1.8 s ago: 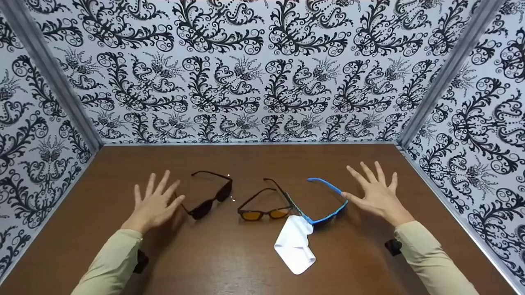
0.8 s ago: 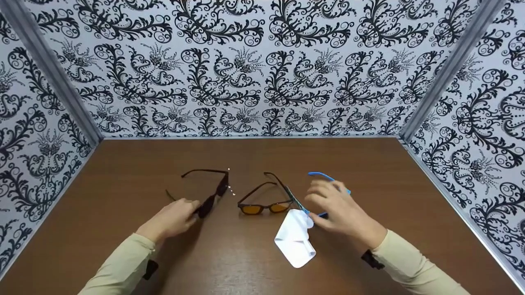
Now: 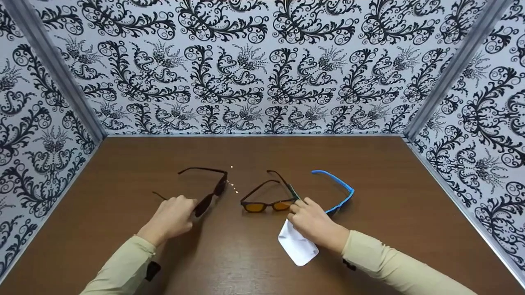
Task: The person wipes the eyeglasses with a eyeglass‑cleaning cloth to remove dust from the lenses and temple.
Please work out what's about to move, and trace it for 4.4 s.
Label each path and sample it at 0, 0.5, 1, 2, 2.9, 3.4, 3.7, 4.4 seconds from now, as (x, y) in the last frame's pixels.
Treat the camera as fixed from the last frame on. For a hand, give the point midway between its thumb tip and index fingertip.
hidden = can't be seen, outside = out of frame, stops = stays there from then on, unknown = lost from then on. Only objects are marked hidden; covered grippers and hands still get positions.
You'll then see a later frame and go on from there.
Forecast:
dark-lensed sunglasses: (212, 194) (212, 191) (211, 191) (251, 173) (282, 164) (280, 166) (279, 166) (278, 162)
white cleaning cloth: (297, 242) (297, 242) (298, 243) (279, 203) (274, 193) (272, 193) (277, 188) (280, 189)
left hand: (191, 218) (192, 214) (188, 215) (226, 199) (259, 198) (263, 193) (262, 194) (264, 188)
right hand: (294, 222) (294, 223) (291, 220) (288, 187) (277, 181) (269, 195) (275, 186) (276, 187)

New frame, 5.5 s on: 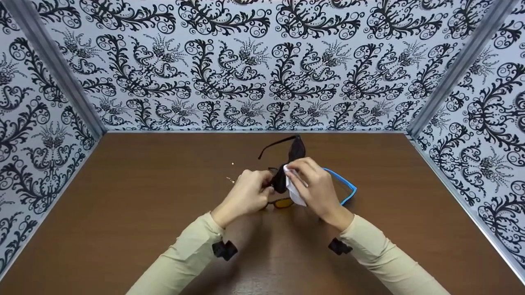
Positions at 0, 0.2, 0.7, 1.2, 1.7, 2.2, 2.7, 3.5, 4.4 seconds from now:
dark-lensed sunglasses: (290, 162) (293, 162) (292, 164) (294, 167) (298, 170) (288, 170) (280, 175) (288, 183) (284, 188)
white cleaning cloth: (294, 188) (283, 186) (293, 188) (285, 197) (286, 195) (296, 189) (304, 184) (302, 194) (297, 202)
left hand: (274, 189) (276, 188) (275, 192) (277, 192) (276, 198) (269, 196) (261, 201) (265, 207) (258, 210)
right hand: (288, 173) (281, 181) (288, 178) (281, 194) (281, 192) (294, 185) (311, 172) (297, 179) (291, 192)

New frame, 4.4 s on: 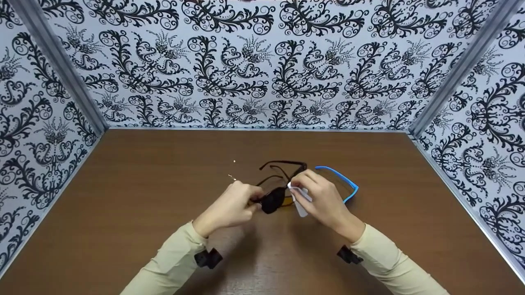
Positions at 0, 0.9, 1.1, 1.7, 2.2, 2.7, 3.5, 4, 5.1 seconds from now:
dark-lensed sunglasses: (286, 186) (284, 182) (284, 185) (289, 181) (285, 177) (281, 159) (280, 151) (295, 165) (296, 168)
white cleaning cloth: (299, 200) (302, 198) (312, 191) (300, 193) (311, 186) (297, 191) (290, 182) (287, 187) (285, 191)
left hand: (260, 208) (259, 205) (259, 206) (263, 203) (262, 201) (260, 184) (264, 177) (276, 186) (278, 199)
right hand: (293, 190) (296, 185) (307, 175) (300, 186) (315, 178) (304, 187) (299, 182) (293, 177) (286, 181)

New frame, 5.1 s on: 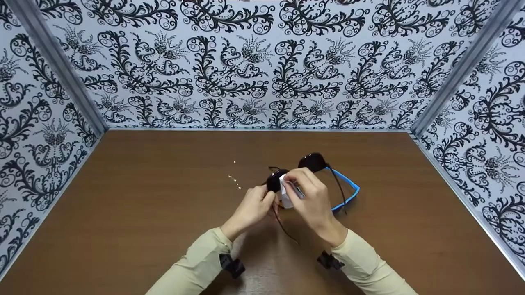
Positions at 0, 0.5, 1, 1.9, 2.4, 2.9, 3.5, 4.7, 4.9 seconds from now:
dark-lensed sunglasses: (297, 169) (297, 167) (297, 169) (298, 174) (301, 174) (298, 178) (302, 175) (297, 179) (297, 180)
white cleaning cloth: (285, 193) (283, 194) (277, 189) (286, 210) (289, 203) (290, 212) (290, 203) (287, 214) (288, 214)
right hand: (286, 182) (282, 181) (274, 187) (276, 193) (284, 188) (278, 197) (284, 188) (277, 196) (279, 197)

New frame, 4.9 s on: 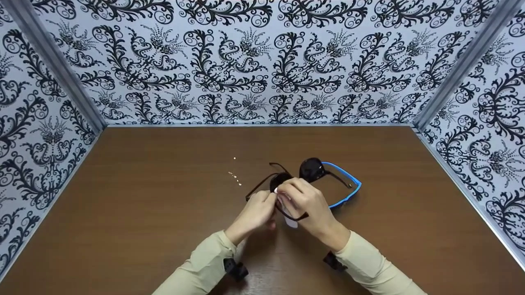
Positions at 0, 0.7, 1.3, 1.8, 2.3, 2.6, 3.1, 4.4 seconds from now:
white cleaning cloth: (289, 211) (295, 195) (311, 185) (307, 186) (311, 190) (310, 185) (311, 193) (309, 184)
right hand: (280, 194) (298, 179) (314, 166) (305, 166) (308, 168) (309, 165) (308, 171) (311, 166)

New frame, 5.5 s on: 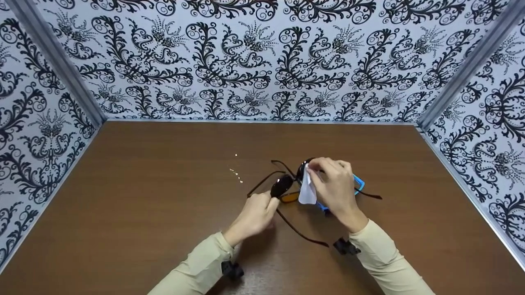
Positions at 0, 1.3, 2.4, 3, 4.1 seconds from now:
dark-lensed sunglasses: (294, 179) (270, 171) (249, 163) (259, 168) (278, 175)
white cleaning cloth: (308, 187) (309, 184) (314, 192) (311, 199) (310, 191)
left hand: (275, 205) (250, 196) (232, 191) (240, 194) (254, 198)
right hand: (310, 170) (320, 171) (323, 179) (318, 184) (314, 178)

